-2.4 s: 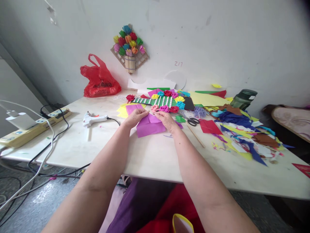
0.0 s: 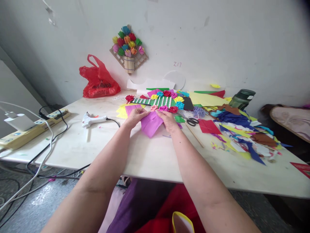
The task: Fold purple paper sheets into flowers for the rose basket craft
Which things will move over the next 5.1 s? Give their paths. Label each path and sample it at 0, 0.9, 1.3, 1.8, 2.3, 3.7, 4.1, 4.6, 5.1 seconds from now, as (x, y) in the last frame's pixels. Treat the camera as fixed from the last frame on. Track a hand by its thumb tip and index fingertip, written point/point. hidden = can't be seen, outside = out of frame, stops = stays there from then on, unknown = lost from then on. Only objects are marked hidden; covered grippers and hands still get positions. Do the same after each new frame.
purple paper sheet: (152, 124) (154, 124) (154, 121) (152, 124) (150, 130) (151, 127) (152, 122) stops
left hand: (150, 113)/(146, 115) (154, 113)/(148, 119) (153, 111)/(147, 118) (152, 110)/(151, 118) (153, 113)/(152, 121) (154, 113)/(149, 118) (151, 109)/(147, 115) (151, 111)/(144, 117) (151, 110)/(145, 117)

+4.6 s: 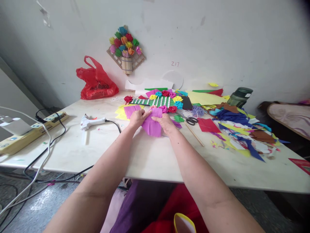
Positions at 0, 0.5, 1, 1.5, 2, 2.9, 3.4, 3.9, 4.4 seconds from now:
purple paper sheet: (152, 123) (153, 123) (152, 122) (152, 121) (151, 121) (150, 121) (151, 124) (151, 126) (152, 132)
left hand: (151, 111)/(143, 118) (151, 111)/(144, 118) (150, 109)/(146, 116) (148, 109)/(146, 115) (147, 109)/(146, 114) (146, 108)/(141, 115) (152, 112)/(148, 116) (153, 114)/(149, 117) (157, 121)/(153, 123)
right hand: (152, 117)/(152, 114) (152, 117)/(152, 113) (152, 115)/(152, 116) (153, 114)/(156, 119) (153, 114)/(150, 109) (155, 118)/(148, 115) (155, 112)/(153, 115) stops

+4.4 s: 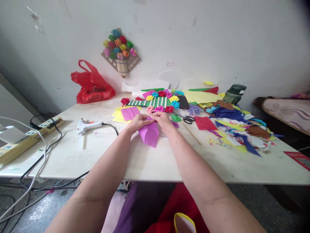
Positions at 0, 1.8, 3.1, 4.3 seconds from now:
purple paper sheet: (149, 133) (143, 113) (150, 123) (150, 123)
left hand: (154, 122)/(150, 124) (133, 105)/(133, 112) (146, 119)/(144, 119) (145, 118)/(146, 115)

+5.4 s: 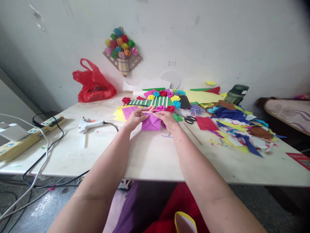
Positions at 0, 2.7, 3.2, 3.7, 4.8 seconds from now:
purple paper sheet: (151, 122) (149, 122) (148, 118) (146, 119) (145, 114)
left hand: (149, 117)/(150, 110) (148, 112)/(143, 118) (144, 109)/(138, 117) (144, 109)/(138, 117) (146, 109)/(144, 111)
right hand: (154, 114)/(152, 114) (149, 118)/(152, 121) (147, 121)/(149, 118) (145, 122)/(147, 115) (149, 120)/(150, 115)

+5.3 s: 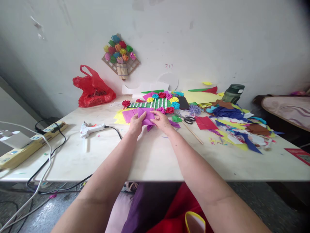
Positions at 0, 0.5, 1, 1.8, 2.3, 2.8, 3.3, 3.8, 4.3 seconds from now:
right hand: (151, 120)/(149, 112) (151, 120)/(150, 115) (149, 119)/(148, 118) (151, 119)/(149, 118) (148, 123)/(143, 120) (150, 121)/(147, 121) stops

